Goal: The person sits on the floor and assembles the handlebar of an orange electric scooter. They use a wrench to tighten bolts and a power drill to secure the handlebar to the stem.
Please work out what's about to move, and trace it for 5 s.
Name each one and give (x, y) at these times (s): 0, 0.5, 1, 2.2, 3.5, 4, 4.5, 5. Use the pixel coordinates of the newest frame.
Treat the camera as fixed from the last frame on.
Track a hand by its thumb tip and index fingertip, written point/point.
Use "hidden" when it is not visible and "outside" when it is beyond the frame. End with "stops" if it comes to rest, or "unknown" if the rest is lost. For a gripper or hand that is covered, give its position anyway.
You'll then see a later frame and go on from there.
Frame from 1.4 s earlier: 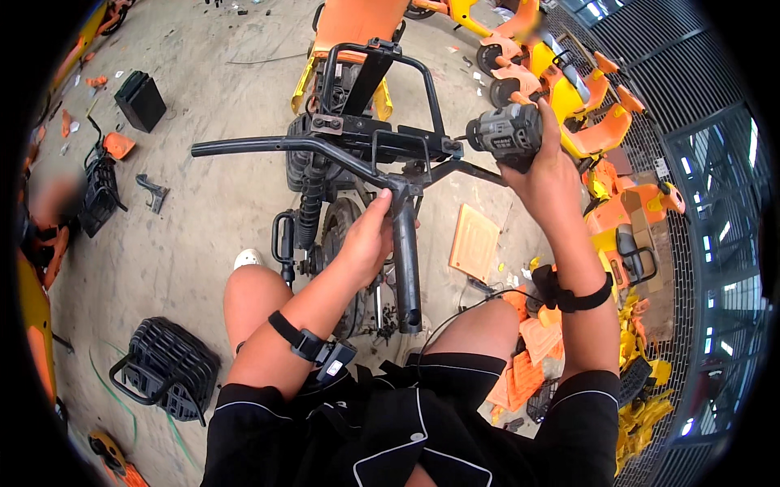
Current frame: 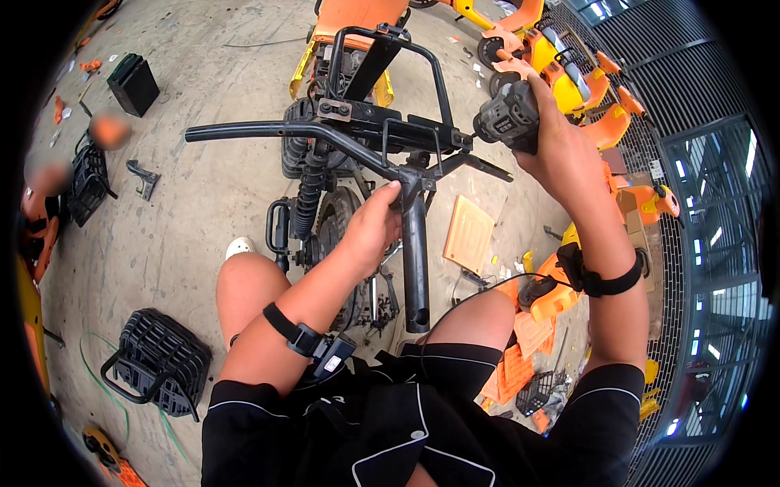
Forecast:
left hand: (392, 180)/(419, 192) (392, 179)/(419, 193) (401, 181)/(418, 197) (435, 213)/(413, 184) stops
right hand: (529, 152)/(537, 80) (530, 154)/(542, 81) (531, 155)/(550, 88) (536, 143)/(536, 84) (533, 136)/(536, 83) (531, 140)/(533, 83) stops

